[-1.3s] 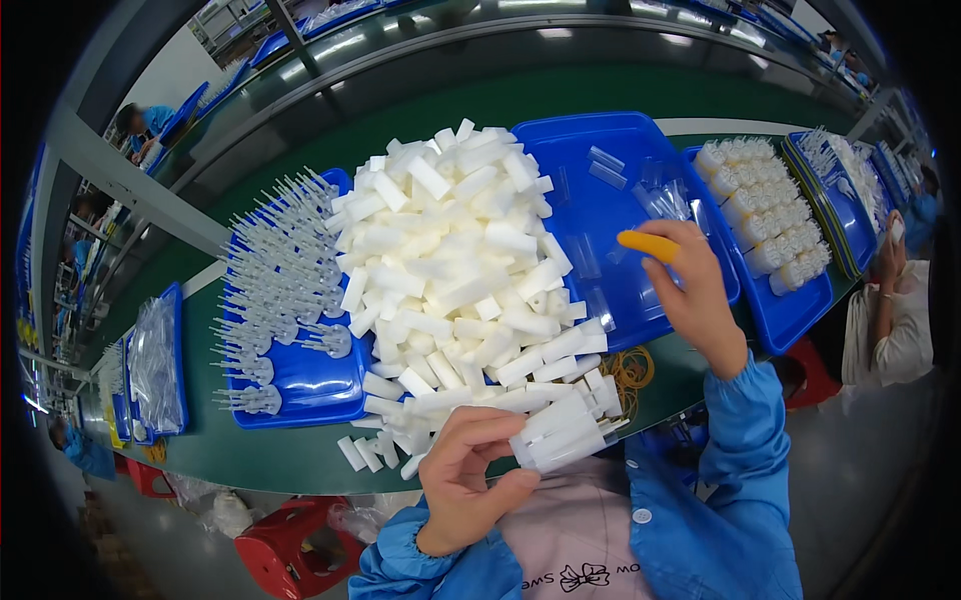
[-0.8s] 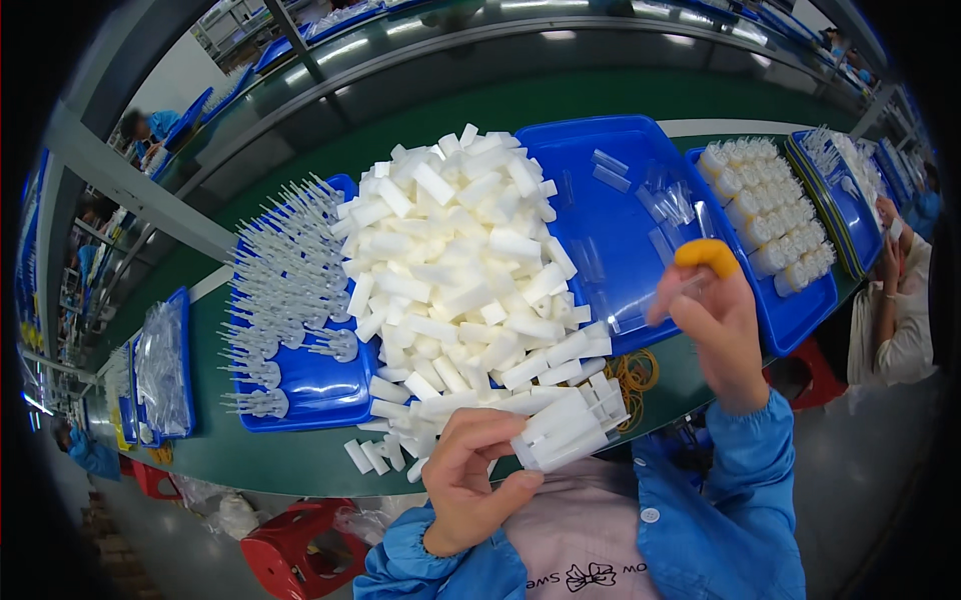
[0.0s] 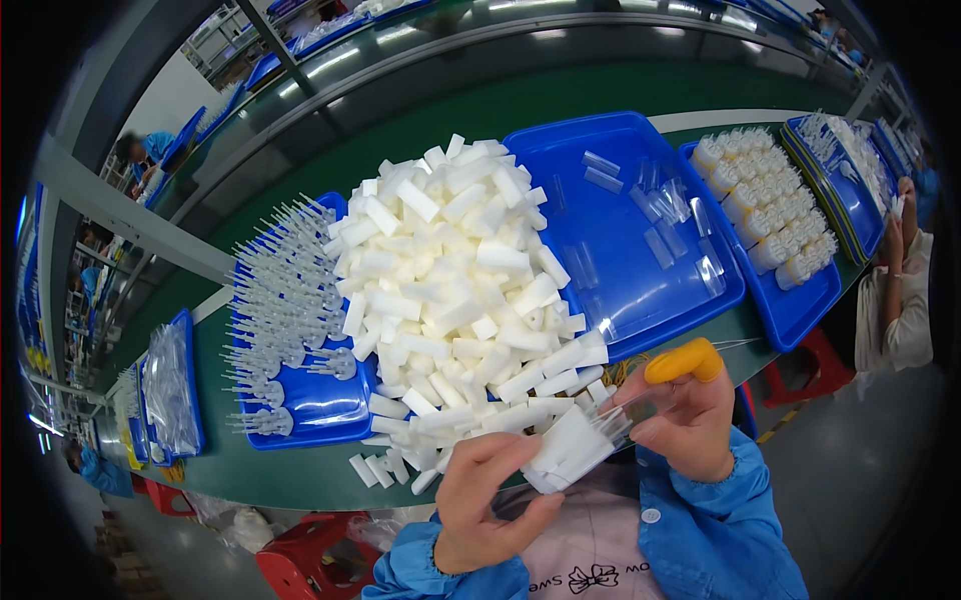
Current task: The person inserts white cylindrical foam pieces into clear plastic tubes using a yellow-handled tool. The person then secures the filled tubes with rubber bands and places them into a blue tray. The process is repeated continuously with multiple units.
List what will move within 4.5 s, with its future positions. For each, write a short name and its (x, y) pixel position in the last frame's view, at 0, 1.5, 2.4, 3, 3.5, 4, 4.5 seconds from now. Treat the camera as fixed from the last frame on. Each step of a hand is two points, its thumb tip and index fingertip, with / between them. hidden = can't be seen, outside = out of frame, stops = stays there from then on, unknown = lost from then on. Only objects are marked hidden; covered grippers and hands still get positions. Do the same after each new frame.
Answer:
white foam bundle on a plastic pronged holder: (569, 450) (576, 446) (575, 434) (575, 426) (570, 426) (568, 413) (567, 411)
clear plastic sleeve: (587, 264) (587, 264) (613, 264) (644, 362) (629, 392) (606, 395) hidden
right hand: (630, 438)/(650, 369) (613, 456)/(622, 424) (616, 261)/(616, 239) (657, 347)/(644, 317) (635, 376)/(634, 356) (610, 388)/(616, 366) (630, 380)/(639, 344)

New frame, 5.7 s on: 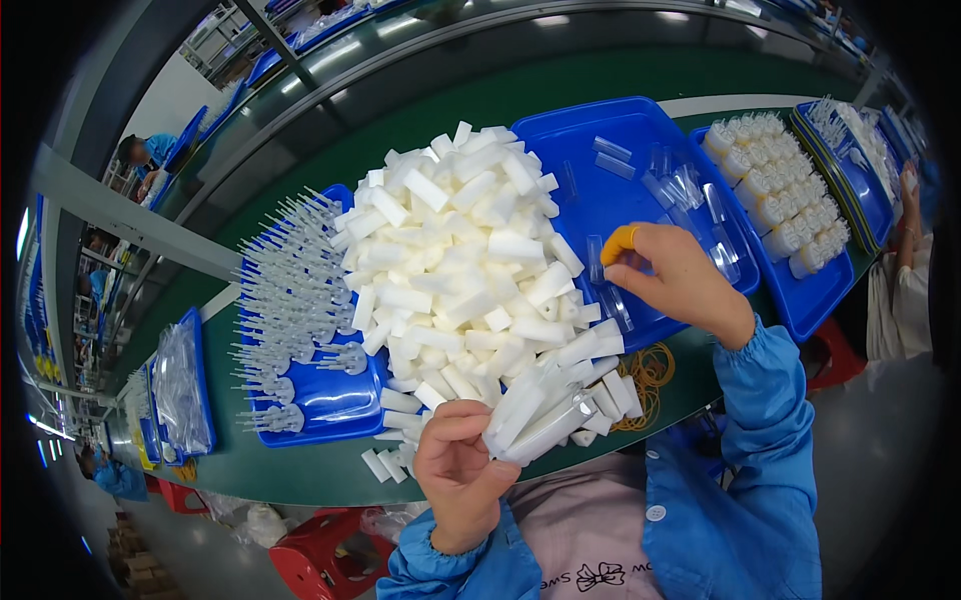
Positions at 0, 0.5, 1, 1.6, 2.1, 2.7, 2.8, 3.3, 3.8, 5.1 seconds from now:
white foam bundle on a plastic pronged holder: (536, 415) (540, 414) (553, 419) (572, 430) (583, 429) (594, 422) (595, 419) (607, 418) (595, 417) (557, 423)
clear plastic sleeve: (619, 309) (628, 280) (640, 294) (654, 367) (670, 357) (626, 383) (629, 381) (638, 396) hidden hidden
left hand: (521, 463)/(482, 420) (527, 464)/(489, 420) (535, 468)/(498, 425) (563, 480)/(525, 448) (575, 478)/(539, 456) (583, 474)/(554, 429) (584, 471)/(564, 418) (590, 477)/(590, 432) (571, 475)/(539, 414) (537, 473)/(503, 420)
right hand: (618, 278)/(617, 262) (654, 281)/(656, 271) (675, 286)/(670, 273) (695, 364)/(684, 324) (686, 357)/(681, 271) (664, 382)/(656, 290) (659, 383)/(658, 291) (661, 399)/(660, 321) (668, 397)/(673, 356) (620, 268)/(599, 250)

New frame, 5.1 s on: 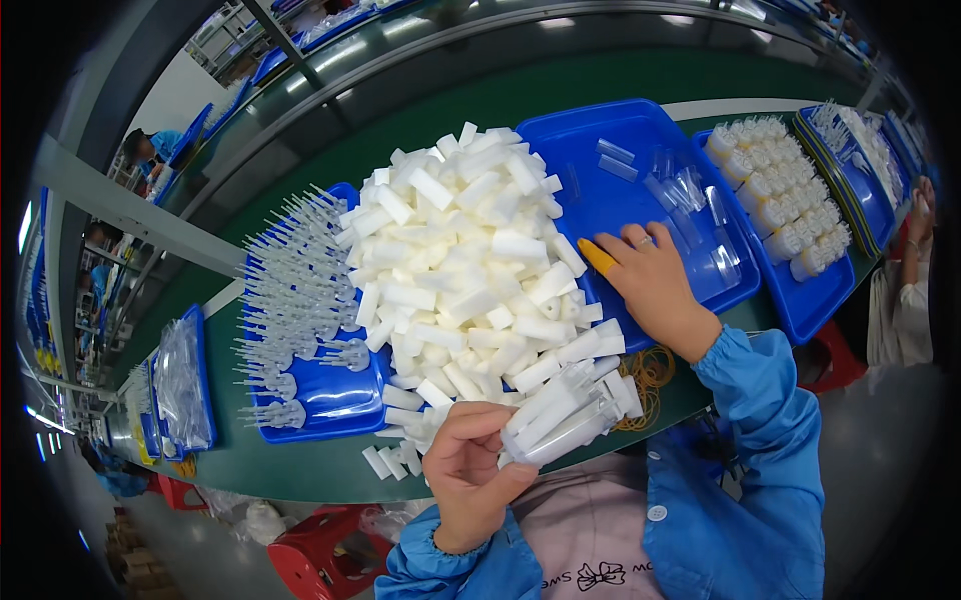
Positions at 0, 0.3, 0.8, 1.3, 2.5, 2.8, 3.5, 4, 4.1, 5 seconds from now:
white foam bundle on a plastic pronged holder: (556, 420) (558, 418) (582, 429) (596, 422) (610, 424) (605, 446) (600, 458) (599, 458) (592, 466) (596, 466)
clear plastic sleeve: hidden (674, 301) (643, 367) (633, 390) hidden hidden hidden hidden hidden hidden
left hand: (535, 470)/(502, 417) (547, 469)/(506, 427) (571, 475)/(532, 447) (578, 476)/(572, 435) (611, 484)/(578, 373) (585, 448)/(619, 412) (575, 448)/(618, 425) (569, 449)/(619, 426) (565, 448)/(620, 428) (574, 439)/(621, 423)
right hand: (620, 269)/(598, 250) (649, 316)/(648, 257) (621, 420)/(641, 317) (635, 401)/(644, 333) (652, 396)/(653, 354) (633, 460)/(610, 352) (594, 496)/(573, 388) (603, 495)/(592, 379) (599, 495)/(591, 386) (595, 509)/(581, 428)

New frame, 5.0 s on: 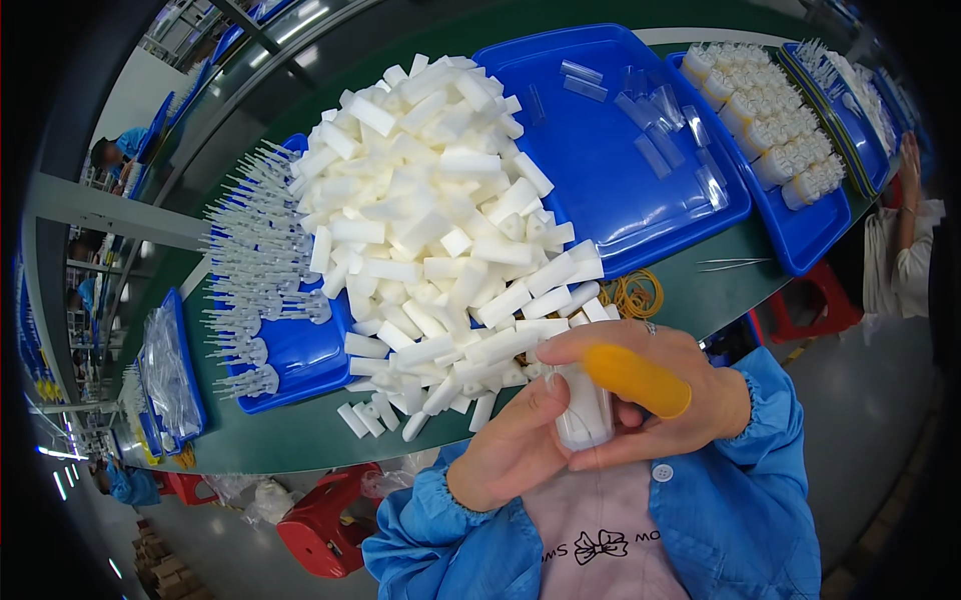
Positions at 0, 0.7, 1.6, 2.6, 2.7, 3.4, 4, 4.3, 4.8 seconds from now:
white foam bundle on a plastic pronged holder: (580, 408) (570, 407) (431, 402) (622, 467) (621, 461) (577, 430) (571, 444) (479, 445) (566, 422)
yellow rubber band: hidden hidden hidden (690, 421) (681, 415) (590, 419) (556, 469) (545, 470) (527, 472)
left hand: (552, 377)/(607, 357) (542, 372)/(599, 352) (478, 430)/(450, 362) (625, 475)/(645, 431) (624, 469)/(643, 427) (578, 434)/(575, 389) (606, 492)/(614, 437) (524, 496)/(513, 421) (554, 423)/(538, 332)
right hand: (582, 459)/(556, 361) (581, 447)/(559, 376) (647, 333)/(654, 319) (697, 407)/(695, 392) (692, 401)/(689, 387) (671, 461)/(653, 423) (590, 539)/(546, 521) (635, 486)/(623, 470) (576, 449)/(554, 387)

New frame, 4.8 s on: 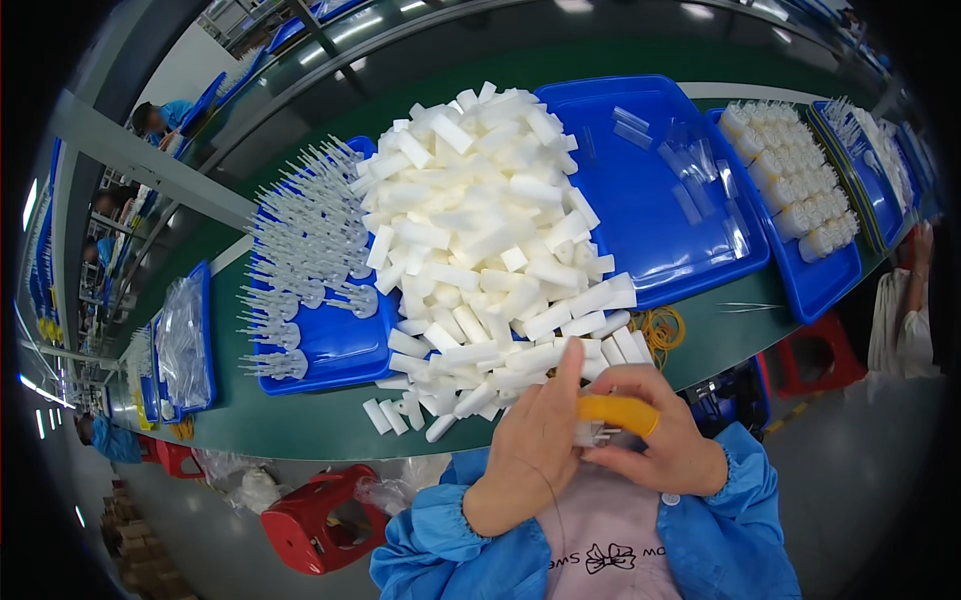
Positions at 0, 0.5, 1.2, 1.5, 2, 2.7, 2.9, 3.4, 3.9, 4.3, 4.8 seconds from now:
white foam bundle on a plastic pronged holder: (590, 432) (535, 445) (593, 406) (593, 404) (591, 403) (609, 421) (613, 424) (613, 420) (608, 428) stops
yellow rubber band: (554, 471) (537, 470) (591, 428) (591, 428) (585, 425) (603, 429) stops
metal tweezers: (749, 306) (747, 308) (766, 328) (753, 345) (756, 322) (741, 379) (718, 383) (709, 379) (707, 384) (721, 380) (718, 378)
left hand: (576, 436)/(577, 346) (586, 476)/(586, 429) (609, 444)/(610, 366) (613, 446)/(608, 362) (616, 445)/(608, 368) (632, 448)/(623, 372) (631, 453)/(626, 375) (625, 442)/(619, 374) (633, 453)/(629, 380) stops
right hand: (596, 459)/(585, 398) (751, 317)/(756, 310) (777, 324)/(792, 297) (761, 339)/(771, 316) (746, 326)/(747, 317) (719, 394)/(709, 382) (689, 404)/(680, 388) (676, 399)/(666, 386) (682, 407)/(670, 393) (698, 396)/(687, 384) (700, 393)/(688, 380)

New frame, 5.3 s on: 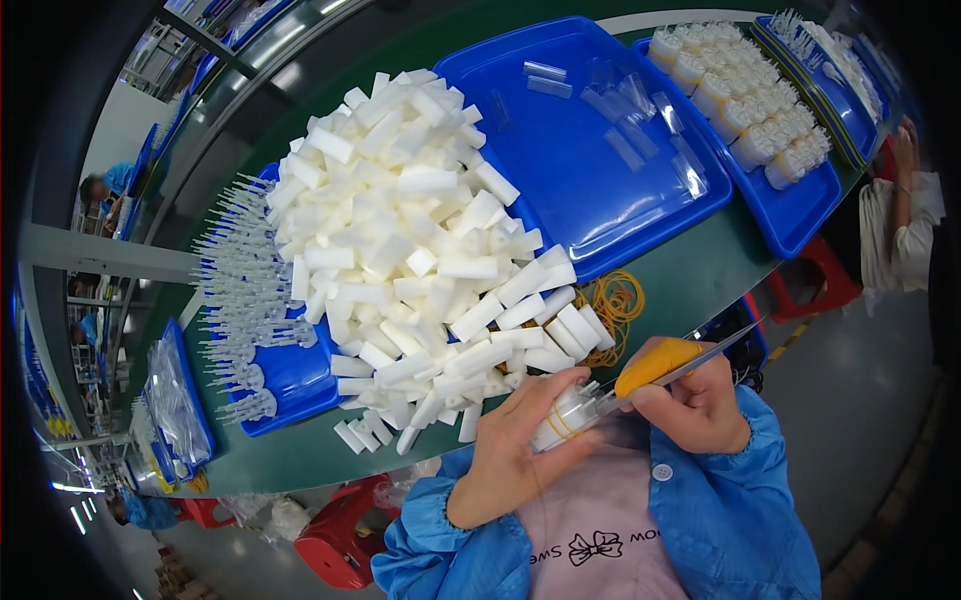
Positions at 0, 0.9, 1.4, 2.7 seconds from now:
white foam bundle on a plastic pronged holder: (566, 418) (578, 431) (575, 426) (587, 403)
yellow rubber band: (559, 424) (574, 446) (572, 442) (587, 398)
metal tweezers: (679, 371) (696, 345) (720, 319) (695, 251)
left hand: (599, 444)/(587, 370) (558, 411)/(612, 387) (564, 422)/(609, 382) (562, 400)/(594, 356)
right hand: (642, 394)/(623, 376) (660, 379)/(638, 362) (692, 337)/(678, 322) (595, 457)/(583, 358)

